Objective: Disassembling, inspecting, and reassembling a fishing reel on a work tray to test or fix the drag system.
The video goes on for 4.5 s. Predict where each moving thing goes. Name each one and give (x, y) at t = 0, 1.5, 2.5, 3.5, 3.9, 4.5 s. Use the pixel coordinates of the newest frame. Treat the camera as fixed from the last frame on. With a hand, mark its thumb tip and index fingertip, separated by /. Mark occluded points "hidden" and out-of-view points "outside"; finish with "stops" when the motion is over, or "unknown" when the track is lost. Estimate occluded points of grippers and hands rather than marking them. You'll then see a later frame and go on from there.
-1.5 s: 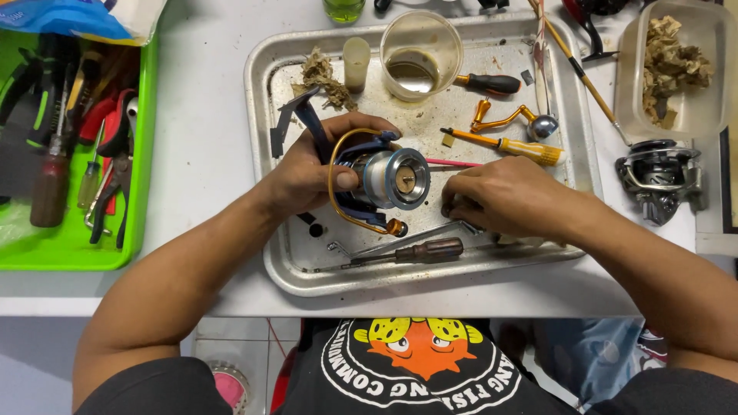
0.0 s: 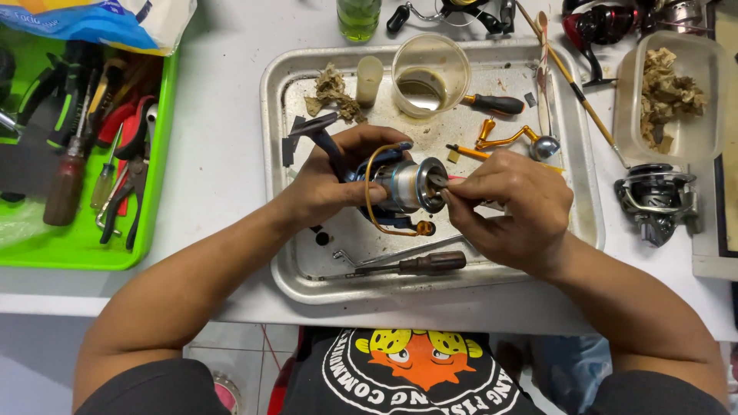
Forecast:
blue and silver spinning reel with gold bail: (390, 184) (393, 196) (370, 159) (409, 235) (410, 232) (404, 243)
round metal drag washer: (437, 181) (444, 199) hidden hidden hidden hidden
black drag knob: hidden hidden (484, 146) (430, 191) (425, 178) (447, 145)
left hand: (385, 198)/(402, 136) (398, 223)/(399, 148) (349, 148)/(381, 113) (418, 201)/(420, 213) (416, 195)/(413, 211) (415, 216)/(434, 154)
right hand: (435, 187)/(450, 188) (450, 205)/(451, 189) (500, 122)/(472, 107) (432, 197)/(430, 167) (434, 196)/(413, 161) (454, 161)/(444, 124)

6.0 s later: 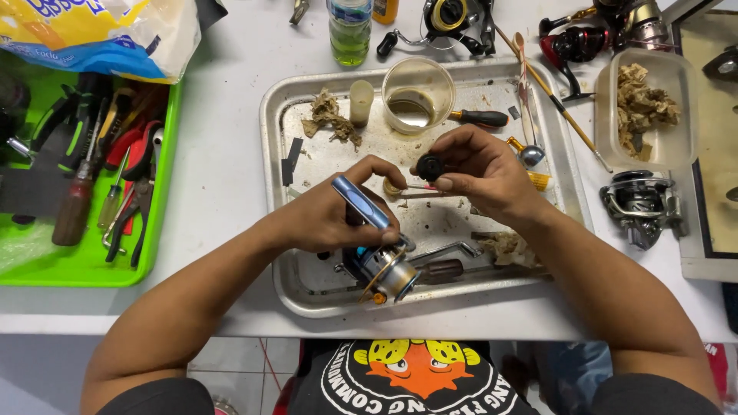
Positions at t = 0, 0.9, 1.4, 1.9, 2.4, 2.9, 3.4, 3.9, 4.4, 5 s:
blue and silver spinning reel with gold bail: (378, 259) (388, 242) (391, 234) (390, 234) (372, 223) (375, 227) (379, 236) (336, 179) (327, 159) (333, 162)
black drag knob: (429, 167) (411, 191) (406, 178) (407, 178) (389, 162) (390, 165) (397, 177) (342, 114) (327, 100) (333, 103)
left hand: (394, 241)/(410, 189) (401, 195)/(420, 181) (396, 190)/(410, 170) (394, 189)/(408, 168) (378, 174)/(398, 155) (376, 183)/(388, 159) (382, 190)/(398, 169) (329, 131)/(335, 111) (314, 116)/(322, 101) (322, 119)/(328, 101)
right hand: (436, 184)/(433, 147) (420, 204)/(405, 170) (435, 193)/(425, 177) (440, 187)/(425, 173) (422, 207)/(418, 158) (440, 241)/(429, 202) (438, 192)/(423, 165) (493, 170)/(453, 151) (536, 149)/(541, 141) (516, 263)/(507, 247)

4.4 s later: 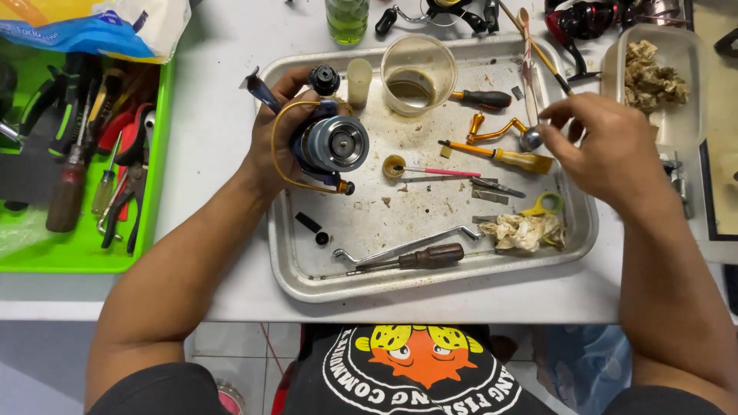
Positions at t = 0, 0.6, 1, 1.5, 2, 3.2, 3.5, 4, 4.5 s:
blue and silver spinning reel with gold bail: (325, 142) (331, 145) (331, 145) (331, 151) (335, 154) (379, 186) (382, 189) stops
black drag knob: (324, 80) (331, 83) (333, 82) (334, 87) (338, 91) (398, 117) (399, 122) (406, 126) (408, 130)
crumpled stained tissue: (525, 232) (512, 240) (591, 200) (608, 192) (519, 225) hidden hidden hidden hidden
black and orange screwdriver: (479, 99) (479, 99) (479, 99) (479, 99) (479, 99) (501, 206) (489, 208) (484, 208) (484, 217)
left hand: (311, 97)/(319, 81) (319, 100)/(326, 81) (322, 100)/(328, 82) (323, 104)/(330, 85) (326, 107)/(331, 87) (382, 135)/(394, 111) (384, 138)/(396, 113) (391, 144)/(404, 121) (395, 147)/(408, 124)
right hand: (540, 131)/(545, 123) (518, 248)/(508, 232) (611, 199)/(616, 178) (620, 185)/(603, 151) (513, 187)/(506, 170) (479, 212)/(491, 181) (465, 216)/(474, 195) (454, 218)/(463, 195) (452, 226)/(455, 200)

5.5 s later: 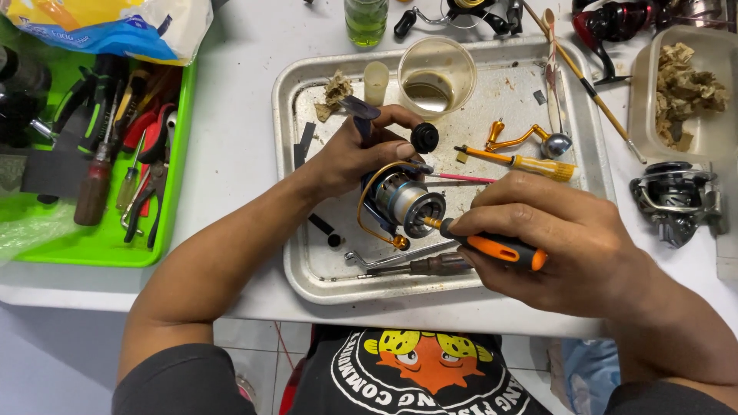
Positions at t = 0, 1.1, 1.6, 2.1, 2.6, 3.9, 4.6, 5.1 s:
black and orange screwdriver: (487, 243) (497, 251) (495, 249) (490, 247) (487, 246) (479, 267) stops
right hand: (458, 252)/(456, 224) (466, 254)/(465, 232) (464, 251)/(465, 229) (458, 247)/(460, 229) (455, 251)/(454, 232) (456, 262)/(451, 243) stops

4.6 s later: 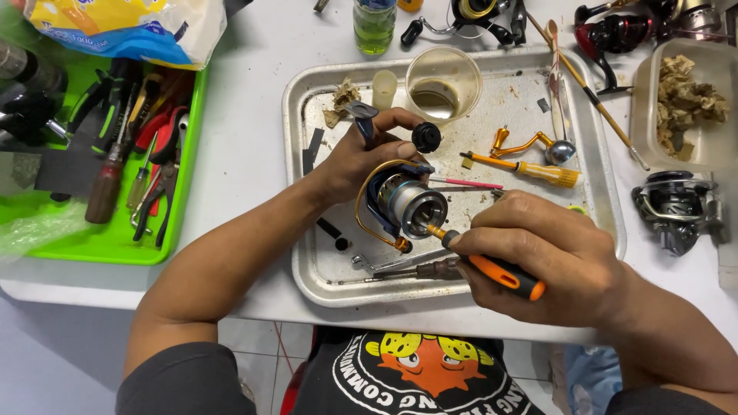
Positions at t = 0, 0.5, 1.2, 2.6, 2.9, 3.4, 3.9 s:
black and orange screwdriver: (485, 262) (484, 263) (485, 253) (486, 267) (474, 268) (471, 271) (540, 156)
left hand: (411, 152)/(424, 132) (412, 151)/(424, 132) (409, 151)/(424, 134) (405, 151)/(421, 134) (405, 152)/(421, 134) (406, 150)/(421, 130) (401, 141)/(415, 122)
right hand: (457, 257)/(458, 239) (457, 258)/(456, 241) (455, 260)/(458, 233) (456, 267)/(457, 244) (447, 268)/(448, 247) (441, 267)/(448, 247) (515, 175)/(518, 146)

